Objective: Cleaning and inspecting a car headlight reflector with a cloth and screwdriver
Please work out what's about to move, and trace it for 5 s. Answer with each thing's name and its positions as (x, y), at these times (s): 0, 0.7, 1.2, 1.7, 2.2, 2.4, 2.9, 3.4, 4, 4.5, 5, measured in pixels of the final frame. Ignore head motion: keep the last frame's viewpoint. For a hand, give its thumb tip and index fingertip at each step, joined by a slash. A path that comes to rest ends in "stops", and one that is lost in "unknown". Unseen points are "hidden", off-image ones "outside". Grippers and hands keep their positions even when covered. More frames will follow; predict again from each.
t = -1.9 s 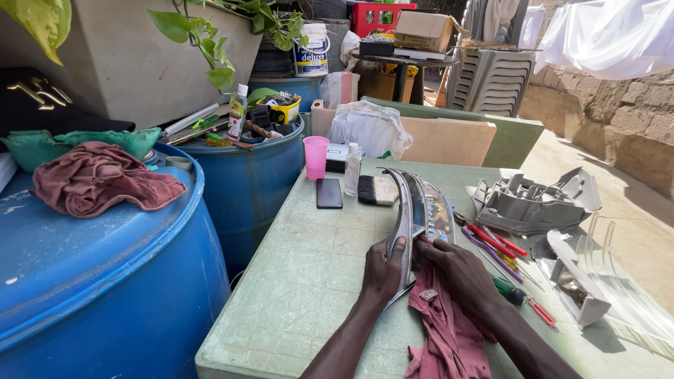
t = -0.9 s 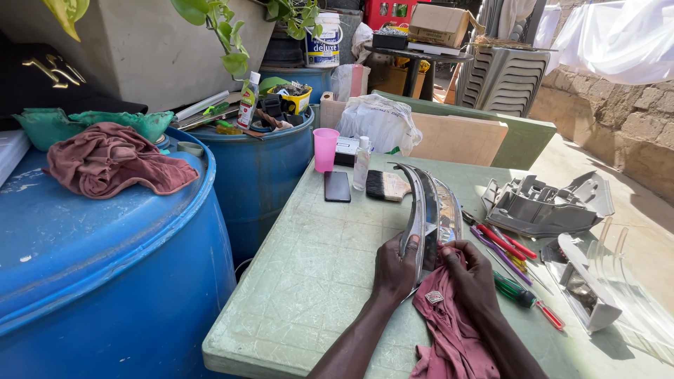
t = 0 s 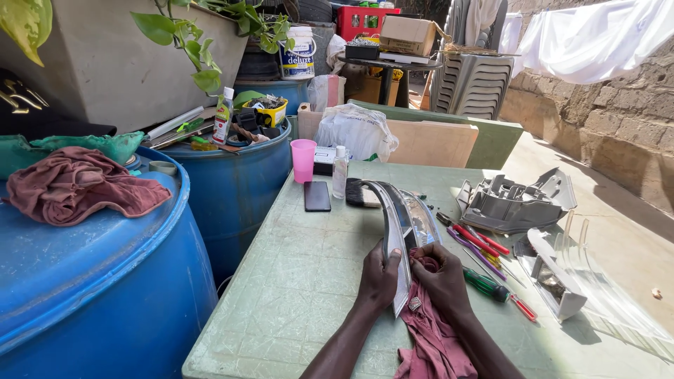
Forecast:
left hand: (396, 250)/(402, 249) (403, 255)/(409, 261) (403, 254)/(403, 264) (401, 253)/(405, 263) (403, 254)/(404, 267) (402, 254)/(403, 264) (402, 255)/(403, 265) stops
right hand: (411, 261)/(412, 260) (413, 253)/(426, 248) (413, 262)/(413, 263) (409, 255)/(418, 258) (412, 251)/(425, 260) (404, 258)/(411, 261) (410, 251)/(411, 254) (410, 251)/(413, 254) (413, 266)/(409, 254) stops

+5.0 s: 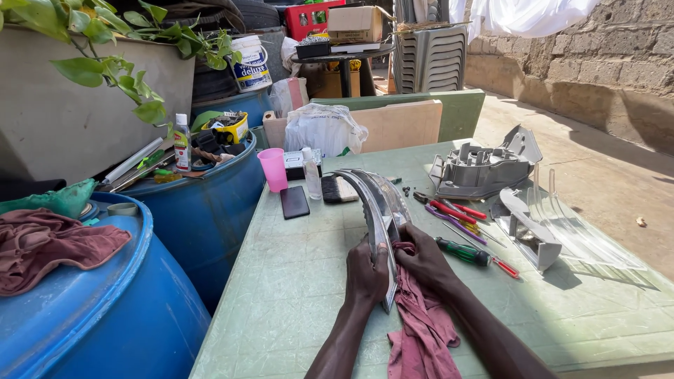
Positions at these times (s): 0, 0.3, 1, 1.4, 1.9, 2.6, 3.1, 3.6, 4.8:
maroon cloth with white label: (420, 321) (419, 323) (418, 322) (419, 327) (419, 325) (423, 308) (424, 310) (422, 323) (419, 275)
left hand: (382, 241)/(379, 257) (384, 245)/(382, 258) (384, 245)/(381, 257) (384, 244)/(381, 258) (383, 243)/(383, 255) (372, 241)/(370, 258) (367, 238)/(366, 258) (385, 240)/(381, 258) (385, 252)/(386, 263)
right hand: (389, 251)/(385, 240) (391, 234)/(395, 239) (390, 238)/(387, 237) (393, 233)/(395, 238) (391, 230)/(393, 243) (426, 217)/(424, 236) (420, 235)/(410, 229) (394, 246)/(399, 242) (385, 191)/(402, 187)

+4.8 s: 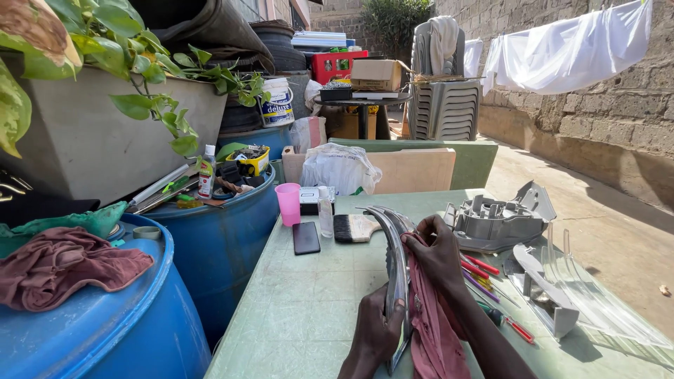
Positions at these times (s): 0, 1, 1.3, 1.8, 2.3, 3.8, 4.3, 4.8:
chrome headlight reflector: (397, 263) (414, 269) (413, 267) (416, 266) (415, 267) (414, 267) (418, 263) (418, 261)
maroon cloth with white label: (433, 326) (448, 337) (448, 347) (448, 347) (448, 354) (445, 345) (414, 358) (412, 357)
left hand: (400, 300)/(400, 310) (368, 272)/(394, 279) (370, 272)/(380, 297) (372, 273)/(378, 297) (371, 271)/(379, 295) (369, 272)/(387, 283) (371, 273)/(392, 286) (377, 276)/(389, 295)
right hand: (402, 236)/(419, 234) (388, 293)/(384, 286) (382, 302)/(380, 308) (378, 311)/(377, 311) (381, 321)/(378, 325) (377, 298)/(375, 294) (385, 276)/(383, 271) (388, 277)/(387, 274)

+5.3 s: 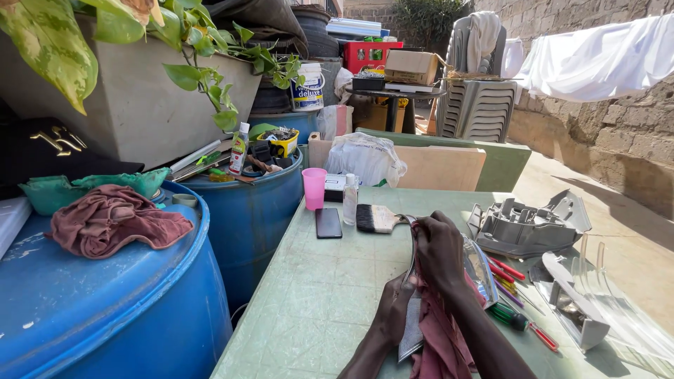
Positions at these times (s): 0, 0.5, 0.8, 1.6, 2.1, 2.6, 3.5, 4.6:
chrome headlight reflector: (442, 276) (448, 276) (430, 265) (441, 236) (445, 243) (449, 243) (457, 249) (452, 250)
maroon cloth with white label: (440, 332) (438, 328) (440, 325) (436, 312) (465, 328) (464, 320) (482, 309) (484, 307)
left hand: (415, 275)/(418, 294) (413, 276)/(419, 296) (426, 284)/(427, 299) (436, 292)/(426, 234) (452, 280)/(438, 226) (446, 274)/(449, 234) (459, 280)/(452, 241) (453, 274)/(451, 268)
right hand: (418, 228)/(413, 227) (418, 221)/(414, 224) (435, 242)/(432, 240) (440, 252)/(436, 245) (447, 214)/(442, 211) (453, 228)/(448, 229) (478, 240)/(476, 239) (473, 236)/(465, 235)

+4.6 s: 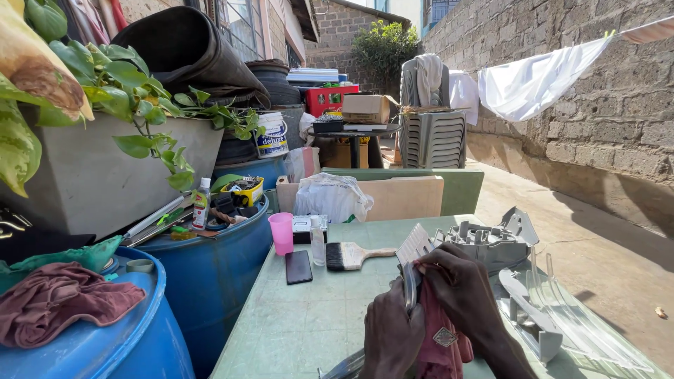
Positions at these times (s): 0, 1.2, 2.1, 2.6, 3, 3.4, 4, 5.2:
chrome headlight reflector: (409, 282) (373, 324) (378, 327) (375, 324) (381, 328) (385, 326) (381, 325) (375, 325)
maroon cloth with white label: (440, 337) (422, 357) (421, 370) (428, 358) (437, 364) (427, 366) (432, 373) (408, 371)
left hand: (412, 306)/(410, 300) (417, 322)/(419, 308) (404, 320)/(405, 321) (396, 321)/(397, 322) (407, 333)/(411, 338) (409, 330)/(411, 330) (397, 326)/(395, 349) (390, 327)/(392, 335)
right hand: (421, 267)/(414, 267) (426, 327)/(421, 305) (429, 324)/(429, 325) (450, 319)/(446, 310) (455, 321)/(460, 312) (440, 332)/(439, 316) (443, 323)/(441, 318) (394, 320)/(391, 311)

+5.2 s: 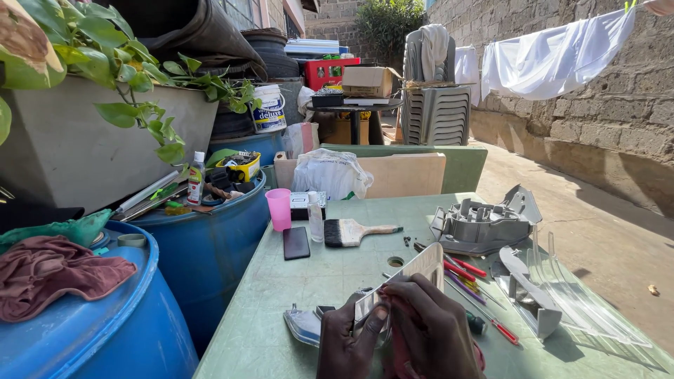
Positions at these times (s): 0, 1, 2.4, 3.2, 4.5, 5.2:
chrome headlight reflector: (369, 305) (364, 308) (370, 330) (354, 329) (351, 326) (355, 319)
maroon cloth with white label: (401, 353) (390, 357) (435, 348) outside outside outside
left hand: (384, 308)/(386, 315) (360, 303)/(386, 322) (337, 319)/(354, 320) (295, 357)/(288, 328) (317, 357)/(290, 312) (325, 364)/(291, 307)
right hand: (388, 302)/(385, 292) (376, 321)/(374, 314) (414, 343)/(418, 324) outside (386, 346)/(380, 336) (402, 351)/(397, 341)

